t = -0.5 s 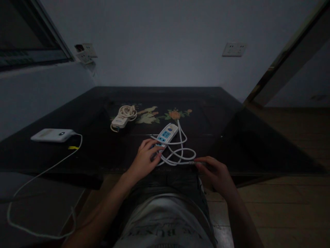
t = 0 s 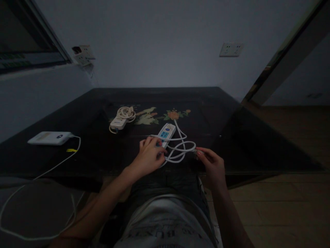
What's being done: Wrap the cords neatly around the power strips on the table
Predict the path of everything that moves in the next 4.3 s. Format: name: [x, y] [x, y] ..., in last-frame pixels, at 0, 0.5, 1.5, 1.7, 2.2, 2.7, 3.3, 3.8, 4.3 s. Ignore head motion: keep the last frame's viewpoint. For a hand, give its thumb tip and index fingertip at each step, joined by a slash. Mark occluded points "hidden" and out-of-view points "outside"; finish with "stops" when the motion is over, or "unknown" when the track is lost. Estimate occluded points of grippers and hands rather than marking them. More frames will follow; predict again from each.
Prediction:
white power strip with blue sockets and cord: [162, 139] [164, 139] [163, 139] [163, 139] [162, 139] [164, 142] [160, 146] stops
left hand: [162, 155]/[167, 154] [168, 155]/[175, 155] [172, 156]/[178, 145] [172, 155]/[177, 145] [175, 155]/[177, 145] [174, 150]/[173, 143] [115, 115]/[112, 109] [123, 124]/[122, 121] [121, 118]/[121, 116]
right hand: [197, 152]/[195, 150] [191, 153]/[197, 149] [179, 153]/[180, 147] [179, 154]/[180, 146] [179, 158]/[177, 145] [179, 150]/[181, 148] [180, 150]/[182, 144] [203, 157]/[209, 144] [156, 168]/[151, 160]

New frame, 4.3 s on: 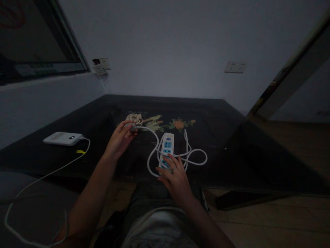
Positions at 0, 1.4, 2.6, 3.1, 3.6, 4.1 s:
white power strip with blue sockets and cord: [167, 153] [170, 145] stops
left hand: [133, 125]/[132, 123] [142, 150]/[141, 147] [155, 162]/[157, 154] [168, 179]/[166, 180] [162, 163]/[163, 162] [179, 163]/[177, 161]
right hand: [160, 177]/[156, 168] [197, 169]/[193, 167] [188, 162]/[185, 161] [191, 160]/[188, 160] [192, 159]/[189, 158] [188, 164]/[184, 161]

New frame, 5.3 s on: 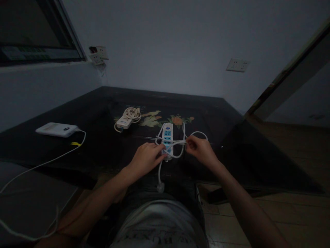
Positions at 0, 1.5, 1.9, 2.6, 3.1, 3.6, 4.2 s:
left hand: [165, 156]/[165, 151] [165, 170]/[174, 160] [167, 168]/[174, 156] [170, 165]/[172, 157] [167, 164]/[169, 160] [164, 161]/[173, 155] [181, 161]/[188, 152]
right hand: [187, 147]/[185, 145] [178, 157]/[174, 158] [178, 158]/[173, 158] [180, 157]/[180, 158] [180, 151]/[180, 156] [233, 133]/[228, 133] [239, 148]/[239, 147]

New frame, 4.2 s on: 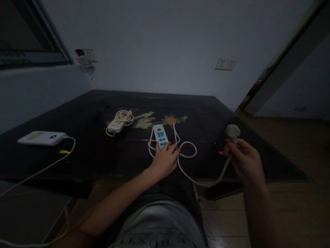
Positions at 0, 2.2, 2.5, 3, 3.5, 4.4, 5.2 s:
left hand: [175, 160]/[181, 151] [186, 162]/[188, 161] [188, 168]/[190, 159] [198, 164]/[199, 158] [222, 177]/[216, 161] [171, 138]/[171, 137] [175, 138]/[176, 138]
right hand: [227, 143]/[227, 142] [310, 43]/[294, 57] [245, 64]/[247, 63] [216, 84]/[214, 88] [187, 113]/[187, 115] [197, 117]/[197, 120] [181, 145]/[181, 145]

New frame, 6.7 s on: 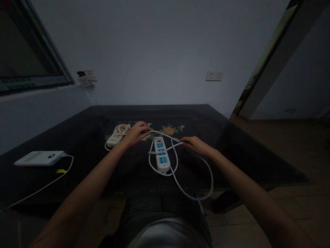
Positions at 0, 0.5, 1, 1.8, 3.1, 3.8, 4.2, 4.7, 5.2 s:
white power strip with blue sockets and cord: [161, 153] [162, 153] [161, 151] [161, 151] [169, 152] [168, 152] [169, 152] [178, 143] [174, 145]
left hand: [152, 134]/[155, 132] [100, 116]/[100, 118] [74, 109]/[73, 116] [132, 131]/[130, 129] [151, 159]/[151, 160] [163, 134]/[167, 135] [168, 138]/[175, 140] [156, 132]/[158, 131] [157, 142]/[160, 141]
right hand: [183, 144]/[179, 145] [187, 148]/[183, 148] [191, 151]/[185, 150] [166, 176]/[162, 153] [171, 168]/[167, 156] [169, 163]/[167, 149] [171, 161]/[167, 149] [179, 152]/[177, 140] [174, 150]/[173, 141]

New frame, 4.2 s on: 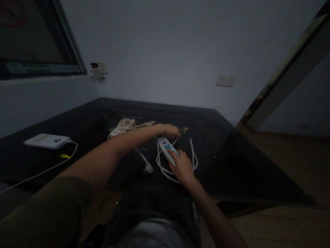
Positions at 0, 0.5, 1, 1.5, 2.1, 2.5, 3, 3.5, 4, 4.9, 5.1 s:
white power strip with blue sockets and cord: [170, 152] [180, 144] [176, 146] [178, 147] [177, 148] [176, 148] [177, 148] [176, 147] [175, 147] [173, 133] [171, 131]
left hand: [171, 139]/[177, 141] [160, 130]/[162, 130] [159, 141]/[162, 140] [161, 161]/[163, 160] [151, 180]/[151, 176] [148, 180]/[147, 178] [155, 165]/[157, 164] [166, 135]/[168, 135] [165, 139]/[166, 142] unknown
right hand: [171, 162]/[168, 149] [180, 154]/[180, 142] [175, 151]/[175, 142] [201, 151]/[196, 147] [202, 162]/[205, 162] [228, 170]/[224, 163] [217, 164]/[217, 161] [178, 157]/[178, 156] [176, 143]/[175, 144] [175, 139]/[173, 131] [178, 137]/[175, 130]

